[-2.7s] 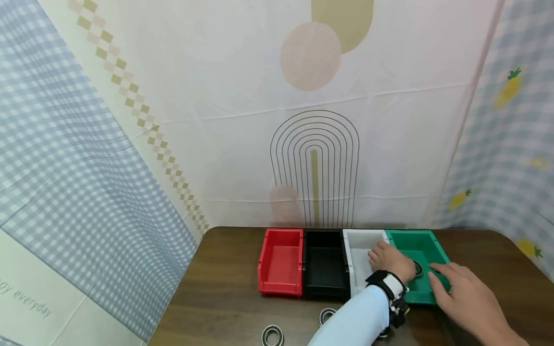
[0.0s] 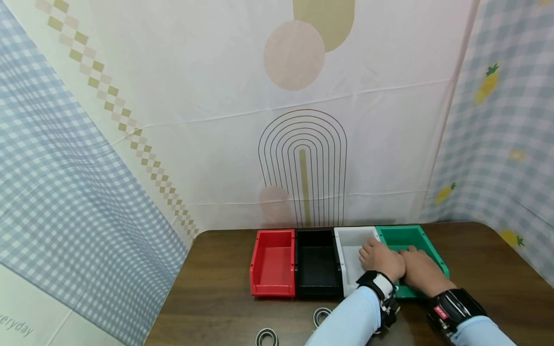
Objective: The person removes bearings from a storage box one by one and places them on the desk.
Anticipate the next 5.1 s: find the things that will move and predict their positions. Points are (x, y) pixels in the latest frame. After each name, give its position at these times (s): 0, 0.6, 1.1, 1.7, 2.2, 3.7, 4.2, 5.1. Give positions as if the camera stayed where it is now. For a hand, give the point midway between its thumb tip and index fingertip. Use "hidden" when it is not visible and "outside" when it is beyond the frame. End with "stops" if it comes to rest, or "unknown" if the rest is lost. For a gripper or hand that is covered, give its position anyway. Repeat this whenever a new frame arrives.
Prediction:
black and silver ball bearing: hidden hidden hidden (418, 277) (428, 310) (424, 320) stops
right hand: (400, 266) (403, 268) (404, 262) (416, 276) (425, 313) (418, 326) stops

